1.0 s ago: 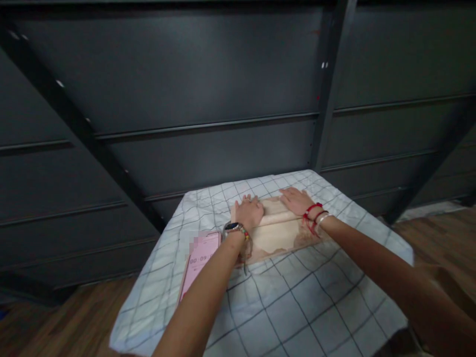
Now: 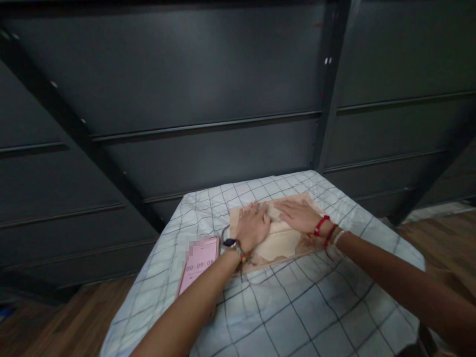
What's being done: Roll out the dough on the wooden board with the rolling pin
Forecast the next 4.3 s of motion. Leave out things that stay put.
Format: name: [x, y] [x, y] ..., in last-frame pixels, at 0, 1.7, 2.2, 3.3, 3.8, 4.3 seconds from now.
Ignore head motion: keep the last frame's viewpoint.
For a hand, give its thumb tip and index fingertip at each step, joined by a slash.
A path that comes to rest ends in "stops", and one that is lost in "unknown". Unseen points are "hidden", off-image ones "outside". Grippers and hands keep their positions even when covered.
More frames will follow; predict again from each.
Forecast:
wooden rolling pin: [280, 226] [282, 229] [281, 235] [279, 237] [281, 231] [281, 228]
left hand: [266, 217]/[266, 204] [270, 220]/[268, 217] [273, 231]/[274, 224] [268, 223]/[267, 212] [267, 226]/[263, 216] unknown
right hand: [280, 214]/[274, 205] [279, 217]/[273, 207] [284, 236]/[276, 223] [281, 233]/[276, 220] [282, 229]/[274, 217] [283, 223]/[277, 211]

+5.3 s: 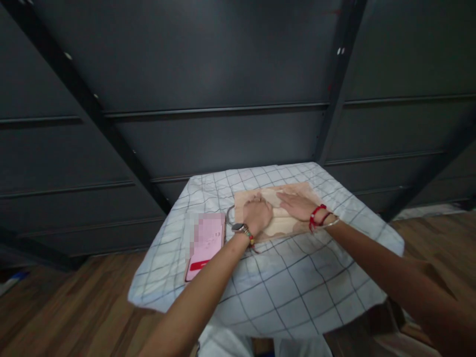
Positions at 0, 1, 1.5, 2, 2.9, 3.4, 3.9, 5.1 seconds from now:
wooden rolling pin: [281, 212] [280, 220] [279, 219] [279, 229] [282, 228] [281, 220] [282, 222] [276, 208]
left hand: [268, 209]/[264, 206] [266, 215]/[264, 209] [267, 216]/[263, 211] [267, 217]/[265, 213] [268, 218]/[265, 211] [267, 221]/[263, 220] [268, 219]/[264, 216] [263, 194]/[261, 189]
right hand: [283, 211]/[278, 201] [282, 216]/[274, 204] [280, 215]/[273, 205] [280, 217]/[272, 207] [279, 218]/[272, 207] [280, 219]/[272, 209] [276, 218]/[270, 209] [283, 189]/[282, 191]

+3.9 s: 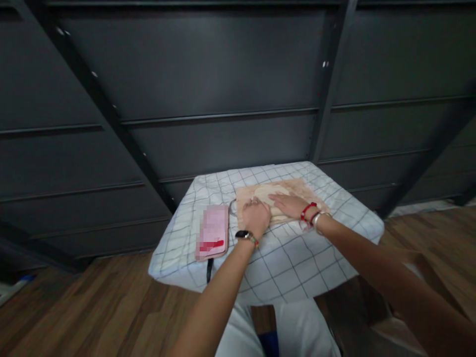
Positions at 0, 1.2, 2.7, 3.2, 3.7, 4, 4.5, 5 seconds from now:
wooden rolling pin: [277, 211] [274, 202] [275, 206] [264, 195] [277, 206] [272, 208] [262, 200] [260, 201]
left hand: [265, 209]/[262, 208] [261, 190]/[260, 186] [263, 199]/[262, 190] [254, 179]/[251, 172] [270, 208]/[267, 198] [266, 209]/[259, 200] [246, 188]/[241, 184] unknown
right hand: [272, 208]/[267, 201] [279, 185]/[278, 187] [283, 207]/[279, 197] [270, 185]/[268, 186] [281, 210]/[279, 204] [274, 214]/[270, 207] [263, 186]/[261, 184] [263, 191]/[259, 186]

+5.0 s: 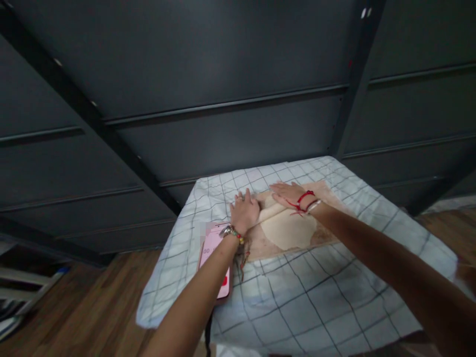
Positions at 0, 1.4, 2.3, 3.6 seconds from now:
wooden rolling pin: [271, 211] [270, 198] stops
right hand: [275, 199]/[271, 191] [272, 188]/[264, 181] [273, 194]/[269, 191] [271, 191]/[270, 183]

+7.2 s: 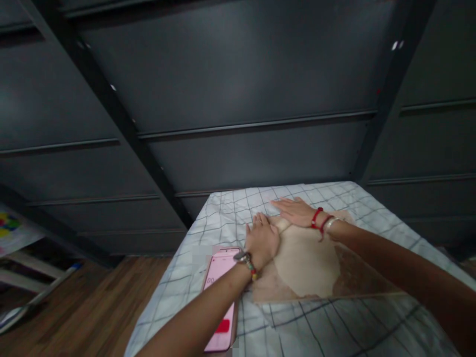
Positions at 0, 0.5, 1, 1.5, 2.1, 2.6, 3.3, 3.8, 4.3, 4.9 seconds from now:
wooden rolling pin: [281, 225] [269, 220] [267, 221] [266, 222] [279, 226] [279, 228] [285, 227] [289, 228] [288, 230] [292, 239]
right hand: [277, 212]/[268, 202] [267, 205]/[259, 197] unknown

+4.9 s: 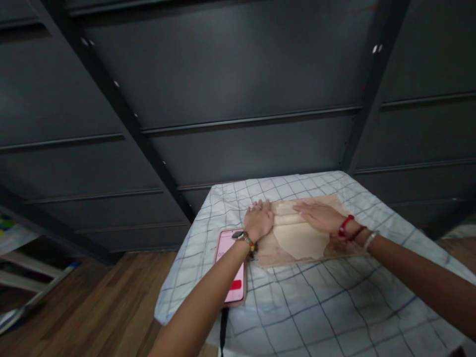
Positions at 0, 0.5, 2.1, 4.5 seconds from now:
right hand: [298, 211]/[290, 205] [297, 210]/[288, 205] [296, 214]/[289, 209] [299, 225]/[298, 229]

